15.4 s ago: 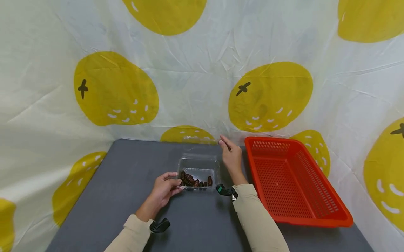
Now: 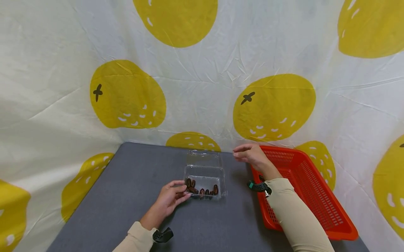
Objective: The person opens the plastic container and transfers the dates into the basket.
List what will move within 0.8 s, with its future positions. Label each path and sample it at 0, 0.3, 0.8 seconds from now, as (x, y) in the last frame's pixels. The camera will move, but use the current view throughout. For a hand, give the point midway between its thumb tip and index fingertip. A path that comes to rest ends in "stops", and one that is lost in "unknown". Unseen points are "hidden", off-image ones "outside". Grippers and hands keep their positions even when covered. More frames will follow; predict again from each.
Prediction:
right hand: (238, 153) (233, 155) (222, 160)

